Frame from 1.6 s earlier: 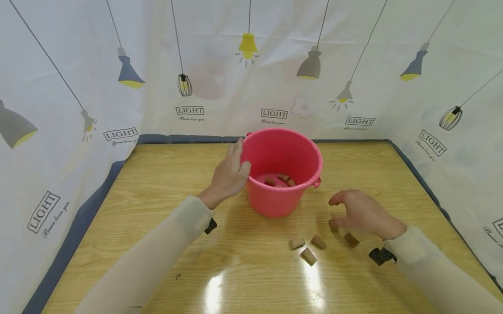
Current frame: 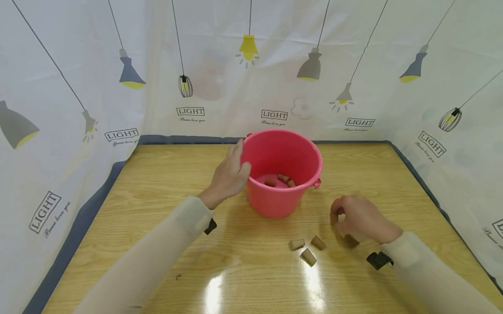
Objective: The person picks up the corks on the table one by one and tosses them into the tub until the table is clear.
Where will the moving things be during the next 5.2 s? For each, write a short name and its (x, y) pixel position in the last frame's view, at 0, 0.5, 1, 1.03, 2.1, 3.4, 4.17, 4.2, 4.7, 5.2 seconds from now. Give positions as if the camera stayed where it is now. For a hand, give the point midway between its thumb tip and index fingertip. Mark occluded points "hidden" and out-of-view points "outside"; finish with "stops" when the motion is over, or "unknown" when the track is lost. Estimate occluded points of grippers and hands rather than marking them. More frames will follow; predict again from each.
brown cork: (334, 219) (335, 203) (335, 185) (335, 185) (323, 161) (300, 165) hidden hidden hidden hidden
right hand: (331, 220) (332, 205) (331, 187) (332, 185) (321, 161) (298, 167) (308, 160) (308, 160) (320, 160) (327, 163)

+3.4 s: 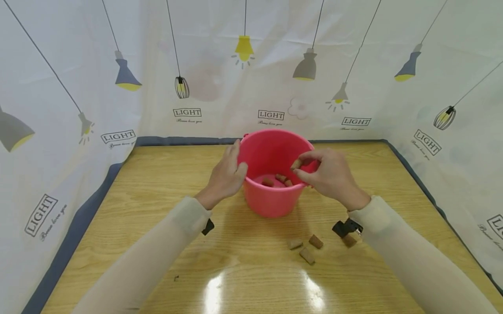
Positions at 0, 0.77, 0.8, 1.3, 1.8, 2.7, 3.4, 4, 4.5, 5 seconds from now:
right hand: (295, 167) (304, 160) (305, 160) (316, 159) (324, 162) (333, 184) (336, 204) (338, 221) (343, 233) (344, 236)

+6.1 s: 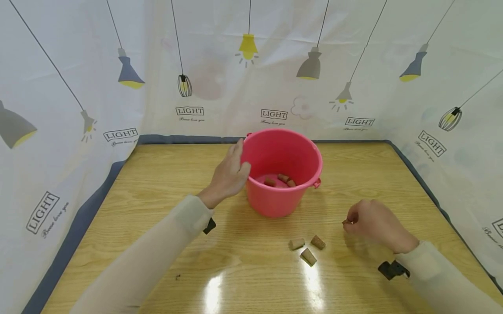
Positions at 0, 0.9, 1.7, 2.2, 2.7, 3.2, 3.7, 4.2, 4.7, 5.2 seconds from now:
brown cork: (347, 223) (343, 193) (337, 175) (328, 166) (316, 158) (307, 159) (298, 166) hidden hidden hidden
right hand: (341, 224) (338, 197) (330, 177) (323, 167) (311, 161) (304, 162) (299, 165) (301, 161) (311, 164) (323, 168)

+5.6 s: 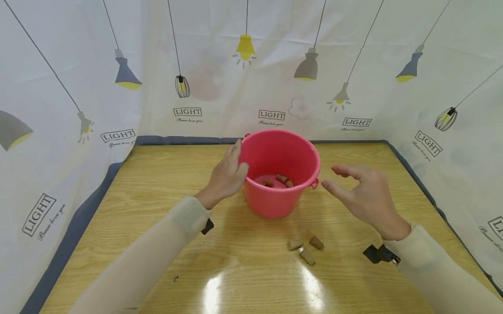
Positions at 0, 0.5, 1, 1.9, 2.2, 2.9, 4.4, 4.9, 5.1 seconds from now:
brown cork: (316, 242) (316, 242) (316, 242) (316, 242) (316, 242) (316, 242) (315, 240) (315, 238) (316, 231)
right hand: (324, 176) (325, 184) (323, 191) (319, 204) (318, 207) (315, 217) (311, 234) (311, 234) (311, 230)

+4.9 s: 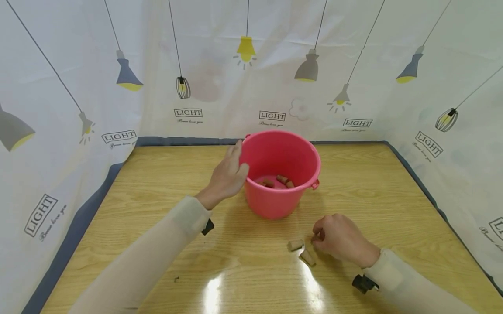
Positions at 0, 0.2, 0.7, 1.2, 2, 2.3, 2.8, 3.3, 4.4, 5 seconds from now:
brown cork: (316, 239) (317, 232) (317, 221) (320, 210) (325, 195) (326, 187) (321, 174) (314, 165) (297, 162) hidden
right hand: (311, 235) (312, 230) (312, 223) (314, 212) (320, 194) (321, 187) (316, 174) (310, 165) (294, 163) (290, 166)

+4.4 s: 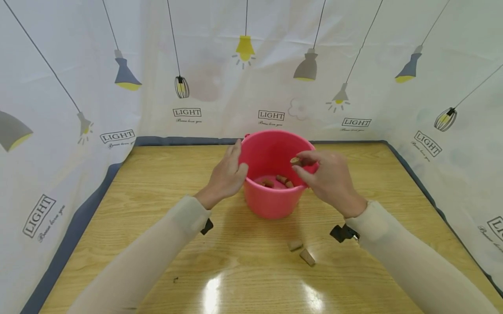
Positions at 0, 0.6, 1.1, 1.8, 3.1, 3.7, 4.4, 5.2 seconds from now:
right hand: (293, 162) (289, 165) (294, 163) (302, 170) (308, 189) (309, 199) (302, 211) (295, 224)

